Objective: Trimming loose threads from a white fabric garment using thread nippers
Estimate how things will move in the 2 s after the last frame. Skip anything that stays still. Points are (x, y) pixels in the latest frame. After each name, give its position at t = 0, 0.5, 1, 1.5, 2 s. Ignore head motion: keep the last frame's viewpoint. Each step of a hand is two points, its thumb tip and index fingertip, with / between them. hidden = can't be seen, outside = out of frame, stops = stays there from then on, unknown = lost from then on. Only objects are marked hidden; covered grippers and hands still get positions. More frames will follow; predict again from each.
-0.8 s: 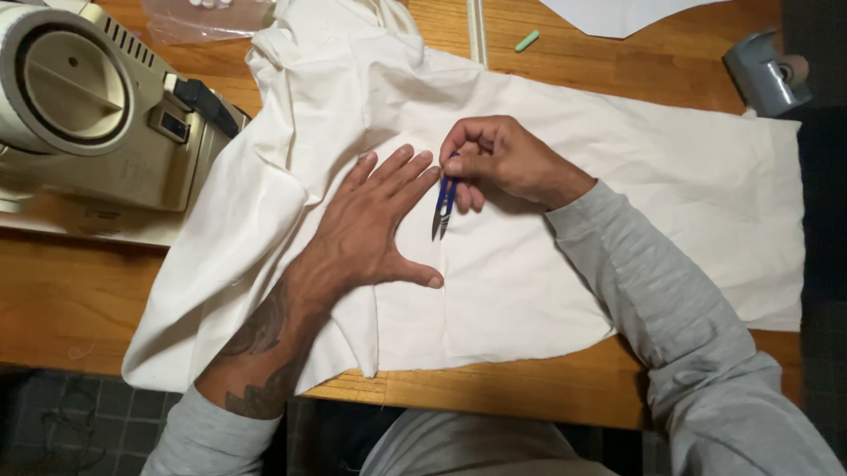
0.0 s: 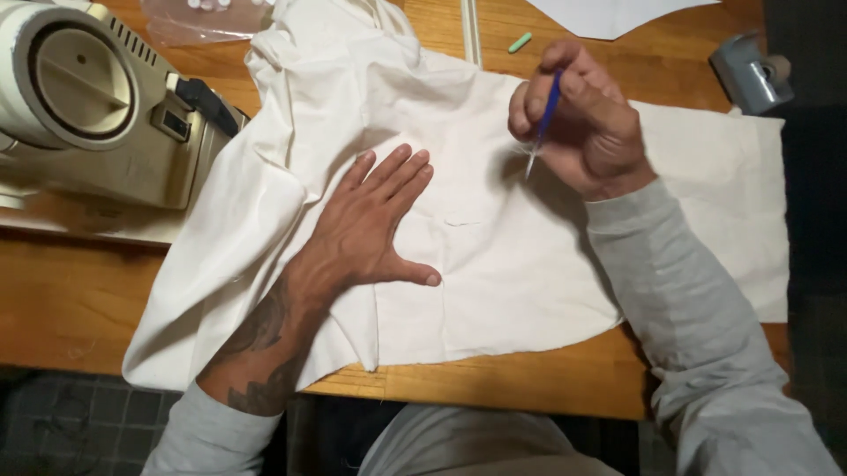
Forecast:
blue thread nippers: (545, 116) hidden hidden hidden (635, 90)
right hand: (560, 86)/(543, 73) (459, 230)/(465, 226) (600, 133)/(615, 134) (457, 208)/(463, 208) (605, 105)/(604, 83)

